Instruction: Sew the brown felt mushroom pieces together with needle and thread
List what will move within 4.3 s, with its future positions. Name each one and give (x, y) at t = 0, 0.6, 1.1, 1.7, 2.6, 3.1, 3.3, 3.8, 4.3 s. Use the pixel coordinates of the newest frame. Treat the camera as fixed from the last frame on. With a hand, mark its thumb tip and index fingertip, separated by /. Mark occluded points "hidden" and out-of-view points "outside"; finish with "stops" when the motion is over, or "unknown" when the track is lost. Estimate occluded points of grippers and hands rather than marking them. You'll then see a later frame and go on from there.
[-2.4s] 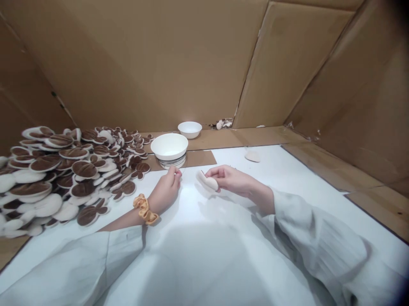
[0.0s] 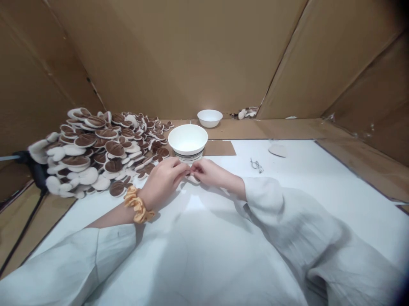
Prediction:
brown and white felt piece with ears: (192, 174) (185, 180) (191, 173) (188, 176) (192, 175) (190, 182) (187, 188) (193, 177) (191, 181)
left hand: (187, 172)/(188, 174) (185, 172)/(188, 178) (184, 183)/(190, 184) (181, 178)/(187, 182) (185, 184)/(189, 188) (187, 190)/(189, 193) (183, 179)/(186, 184) (195, 184)/(194, 192) (190, 184)/(186, 191)
right hand: (195, 175)/(193, 178) (190, 181)/(188, 187) (193, 174)/(193, 178) (195, 179)/(190, 178) (198, 177)/(193, 175) (192, 183)/(194, 184) (191, 190)/(192, 190) (200, 179)/(195, 177) (195, 181)/(196, 185)

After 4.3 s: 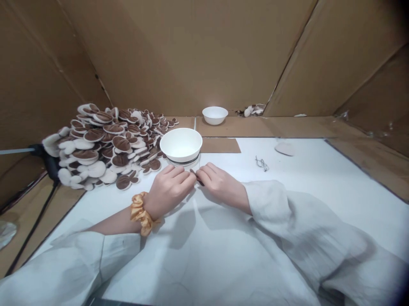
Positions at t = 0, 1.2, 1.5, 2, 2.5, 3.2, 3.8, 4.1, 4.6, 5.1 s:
brown and white felt piece with ears: (195, 177) (202, 171) (203, 171) (206, 166) (204, 172) (199, 170) (202, 174) (201, 170) (199, 169) (203, 172)
left hand: (194, 179)/(189, 186) (195, 179)/(191, 184) (195, 178)/(191, 182) (189, 172)/(189, 181) (195, 172)/(196, 168) (195, 171)/(193, 173) (197, 173)/(194, 174) (195, 173)/(193, 170) (194, 171)/(189, 174) (196, 175)/(195, 171)
right hand: (198, 177)/(200, 181) (203, 173)/(206, 178) (200, 174)/(208, 170) (200, 167)/(205, 160) (198, 175)/(201, 168) (199, 180)/(199, 169) (200, 169)/(206, 167) (197, 181)/(204, 167) (201, 182)/(206, 162) (201, 175)/(205, 175)

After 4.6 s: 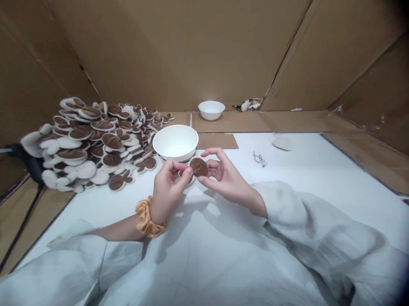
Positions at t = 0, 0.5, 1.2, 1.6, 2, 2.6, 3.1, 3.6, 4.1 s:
brown and white felt piece with ears: (196, 167) (200, 170) (213, 165) (222, 158) (225, 156) (224, 152) (213, 180) (217, 163) (219, 161)
left hand: (191, 169)/(186, 172) (193, 173)/(192, 169) (205, 172)/(202, 179) (203, 168)/(204, 174) (205, 170)/(210, 172) (204, 171)/(208, 175) (203, 167)/(204, 174) (205, 176)/(209, 174) (207, 173)/(208, 177)
right hand: (198, 180)/(203, 159) (198, 173)/(203, 173) (212, 167)/(213, 160) (218, 158)/(224, 157) (220, 157)/(227, 155) (224, 150)/(226, 156) (209, 182)/(212, 179) (216, 162)/(226, 169) (217, 161)/(217, 163)

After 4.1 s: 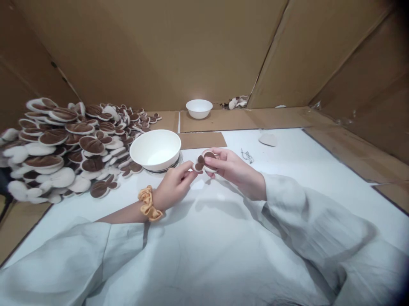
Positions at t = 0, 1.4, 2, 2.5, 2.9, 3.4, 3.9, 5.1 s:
brown and white felt piece with ears: (206, 161) (210, 160) (222, 141) (204, 156) (200, 164) (198, 167) (198, 166) (191, 173)
large white bowl: (155, 150) (155, 150) (155, 150) (169, 132) (174, 131) stops
left hand: (196, 173)/(198, 177) (193, 173)/(197, 178) (186, 181)/(201, 169) (170, 153)/(180, 142) (183, 162)/(185, 143) (191, 167)/(190, 166) (194, 170)/(189, 168) (191, 174)/(188, 176)
right hand: (203, 160)/(204, 163) (204, 160)/(216, 168) (217, 150)/(215, 144) (204, 165)/(209, 141) (200, 173)/(201, 156) (199, 176)/(196, 159) (203, 168)/(200, 161) (199, 174)/(202, 167)

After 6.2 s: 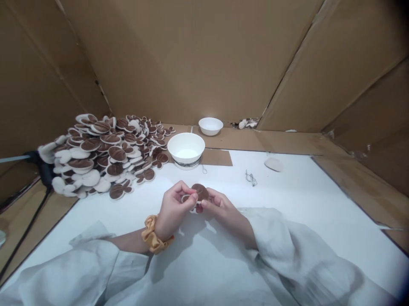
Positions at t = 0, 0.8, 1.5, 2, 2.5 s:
brown and white felt piece with ears: (197, 194) (194, 196) (185, 191) (187, 191) (184, 186)
left hand: (199, 193)/(192, 197) (194, 197)/(191, 199) (179, 189)/(182, 183) (177, 187)/(181, 181) (178, 187)/(175, 175)
right hand: (201, 202)/(196, 201) (197, 206)/(194, 190) (192, 194)/(190, 186) (196, 192)/(194, 192) (200, 188)/(198, 178)

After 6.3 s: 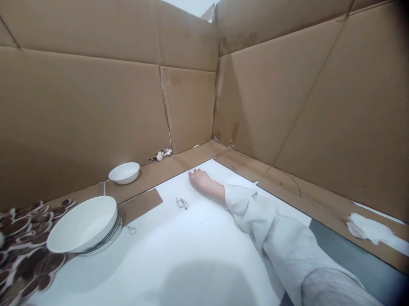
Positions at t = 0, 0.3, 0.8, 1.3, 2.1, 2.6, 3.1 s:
brown and white felt piece with ears: hidden (200, 174) (172, 240) (156, 273) (153, 278) (144, 268) (145, 267)
right hand: (189, 180)/(189, 176) (203, 177)/(197, 170) (174, 238)/(174, 231) (151, 290)/(153, 258) (156, 295)/(150, 298) (150, 267)/(145, 276) (146, 268)/(140, 282)

